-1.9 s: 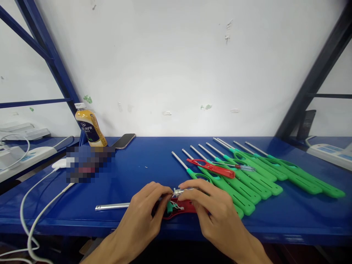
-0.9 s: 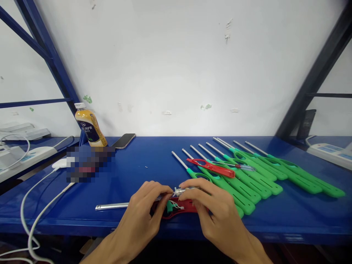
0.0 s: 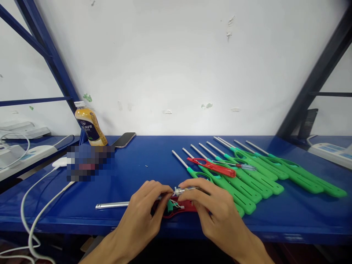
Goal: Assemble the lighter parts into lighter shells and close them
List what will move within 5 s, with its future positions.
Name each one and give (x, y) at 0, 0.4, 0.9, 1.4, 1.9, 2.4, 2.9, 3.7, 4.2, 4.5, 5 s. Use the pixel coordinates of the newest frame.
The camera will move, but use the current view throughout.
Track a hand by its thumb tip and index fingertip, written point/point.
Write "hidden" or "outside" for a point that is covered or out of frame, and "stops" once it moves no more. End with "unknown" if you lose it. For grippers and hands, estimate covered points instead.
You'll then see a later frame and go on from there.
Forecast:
left hand: (168, 193)/(175, 196) (168, 193)/(175, 197) (169, 194)/(176, 197) (168, 193)/(175, 195) (169, 192)/(175, 197) (172, 206)/(177, 199) (168, 204)/(176, 199) stops
right hand: (196, 194)/(179, 200) (196, 196)/(178, 199) (194, 195)/(177, 198) (184, 198)/(172, 196) (181, 197)/(173, 196) (182, 195)/(174, 199) (183, 195)/(174, 197) stops

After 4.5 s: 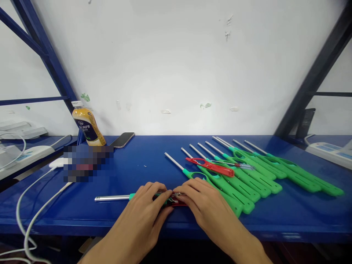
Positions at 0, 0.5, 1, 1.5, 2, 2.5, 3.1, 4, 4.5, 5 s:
left hand: (168, 203)/(175, 200) (167, 203)/(175, 199) (167, 203)/(175, 198) (167, 203)/(176, 199) (168, 204)/(175, 198) (167, 203)/(175, 200) (168, 203)/(178, 198) (167, 208)/(179, 202) (166, 207)/(182, 198) (166, 207)/(178, 202)

